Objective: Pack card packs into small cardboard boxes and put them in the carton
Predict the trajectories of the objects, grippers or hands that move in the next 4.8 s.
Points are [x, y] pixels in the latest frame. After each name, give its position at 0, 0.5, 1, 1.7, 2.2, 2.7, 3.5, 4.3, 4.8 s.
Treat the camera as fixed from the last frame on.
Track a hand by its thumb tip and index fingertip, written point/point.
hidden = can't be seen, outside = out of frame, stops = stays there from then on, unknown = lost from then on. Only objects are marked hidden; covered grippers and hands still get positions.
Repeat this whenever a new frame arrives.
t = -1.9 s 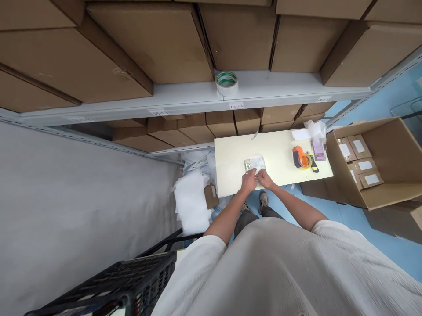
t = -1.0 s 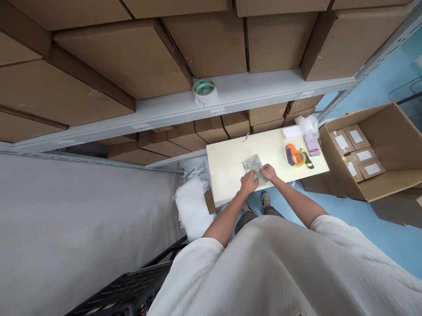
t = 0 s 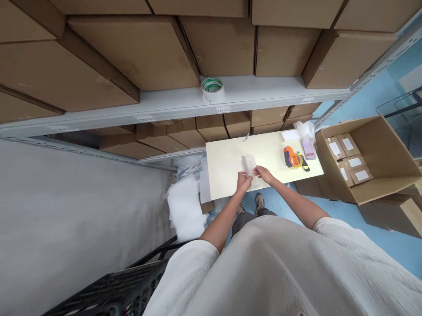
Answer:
card packs in white foam wrap: [250, 168] [245, 172] [246, 172] [265, 166] [250, 172] [251, 169] [254, 166] stops
black and yellow utility knife: [304, 162] [304, 162] [304, 162] [304, 162] [304, 162] [304, 162] [302, 159] [302, 161] [276, 152]
left hand: [251, 177]/[247, 172] [239, 180]/[238, 177] [242, 182]/[238, 175] [261, 174]/[261, 170] [245, 179]/[246, 176] [251, 179]/[246, 169] [251, 176]/[249, 169] [254, 179]/[253, 173] [240, 177]/[240, 172]
right hand: [255, 165]/[254, 171] [256, 174]/[255, 174] [253, 173]/[256, 171] [269, 164]/[274, 165] [257, 176]/[259, 177] [256, 176]/[259, 176] [303, 167]/[301, 164] [303, 166]/[303, 163] [278, 154]/[275, 154]

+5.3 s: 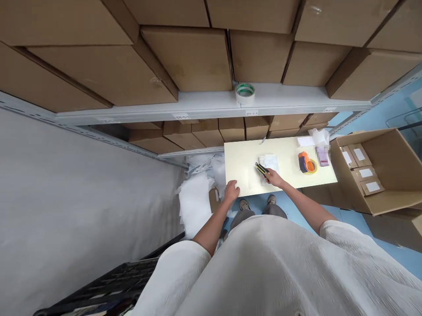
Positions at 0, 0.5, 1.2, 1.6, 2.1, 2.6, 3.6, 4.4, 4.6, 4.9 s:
card packs in white foam wrap: [269, 167] [269, 167] [269, 167] [269, 167] [269, 167] [269, 167] [269, 167] [268, 169] [265, 169] [253, 159]
black and yellow utility knife: [263, 170] [251, 167] [253, 188] [255, 182] [268, 169] [303, 128] [310, 93] stops
left hand: [238, 188]/[238, 182] [237, 194]/[238, 186] [236, 194]/[238, 187] [235, 193]/[237, 187] [236, 191]/[237, 186] [249, 179]/[249, 172] [253, 177]/[249, 171] [251, 173]/[251, 175] [249, 171]/[248, 173] [238, 163]/[238, 164]
right hand: [263, 173]/[263, 172] [252, 167]/[253, 169] [256, 189]/[258, 192] [258, 184]/[261, 188] [270, 172]/[271, 174] [304, 133]/[303, 127] [282, 157]/[278, 156] [271, 171]/[275, 171] [264, 170]/[270, 169] [257, 161]/[263, 159]

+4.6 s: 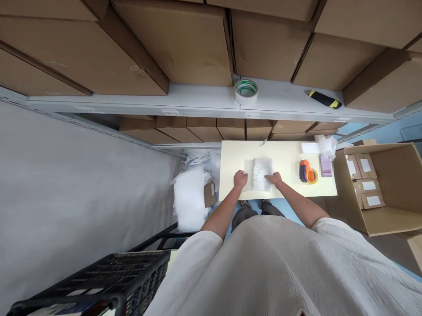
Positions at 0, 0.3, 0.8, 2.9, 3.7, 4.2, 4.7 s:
card packs in white foam wrap: [262, 174] [251, 162] [238, 155] stops
left hand: [245, 174]/[245, 176] [235, 164]/[235, 165] [221, 158]/[220, 157] [217, 270]/[209, 264] outside outside outside
right hand: [262, 175]/[268, 175] [255, 164]/[261, 164] [246, 159]/[249, 157] [224, 243]/[221, 242] outside outside outside

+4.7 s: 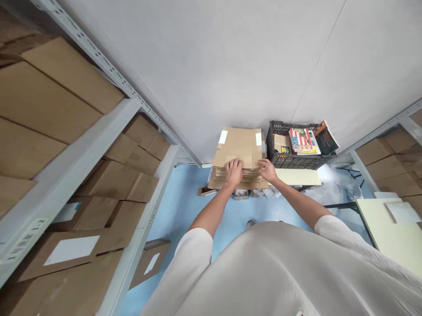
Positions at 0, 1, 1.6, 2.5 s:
small cardboard box with white label: [239, 148] [244, 138] [344, 153] outside
left hand: [240, 169]/[244, 162] [250, 160]/[259, 148] [348, 182]/[361, 174] outside
right hand: [260, 169]/[255, 163] [263, 157]/[257, 148] [359, 187]/[357, 174] outside

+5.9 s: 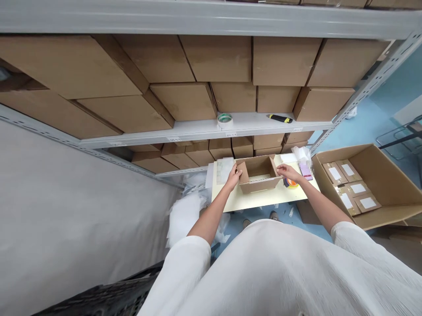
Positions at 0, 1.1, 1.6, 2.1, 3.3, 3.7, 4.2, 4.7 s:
small cardboard box with white label: [258, 173] [258, 177] [259, 175] [263, 179] stops
orange and blue tape dispenser: [289, 181] [289, 181] [289, 181] hidden [288, 176] [288, 176] [284, 163] [266, 169]
left hand: [243, 169]/[239, 161] [239, 194]/[242, 176] [244, 180]/[243, 170] [248, 186]/[248, 174] [259, 186]/[261, 180] stops
right hand: [275, 170]/[277, 170] [278, 161]/[275, 168] [272, 175]/[273, 167] [277, 179]/[277, 172] [285, 182]/[287, 182] [282, 180]/[285, 180] [289, 164]/[286, 165] [272, 168]/[269, 165]

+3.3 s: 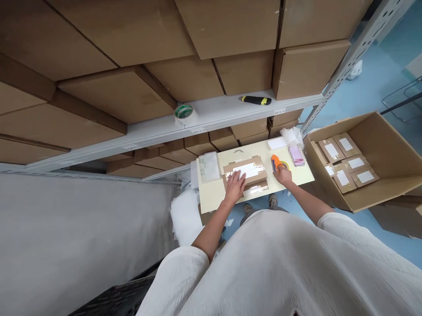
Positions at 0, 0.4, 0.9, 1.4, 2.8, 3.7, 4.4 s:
orange and blue tape dispenser: [278, 164] [279, 164] [268, 155] [244, 168] [252, 165] [245, 170] [239, 171]
left hand: [244, 182]/[246, 175] [245, 182]/[246, 174] [244, 181]/[247, 174] [243, 183]/[246, 174] [236, 172]/[237, 170] [233, 172]/[224, 167] [214, 179]/[205, 176]
right hand: [274, 172]/[277, 171] [271, 170]/[275, 168] [274, 156]/[272, 156] [253, 164]/[250, 160] [261, 171]/[258, 163] [260, 170]/[253, 166] [255, 172]/[249, 167]

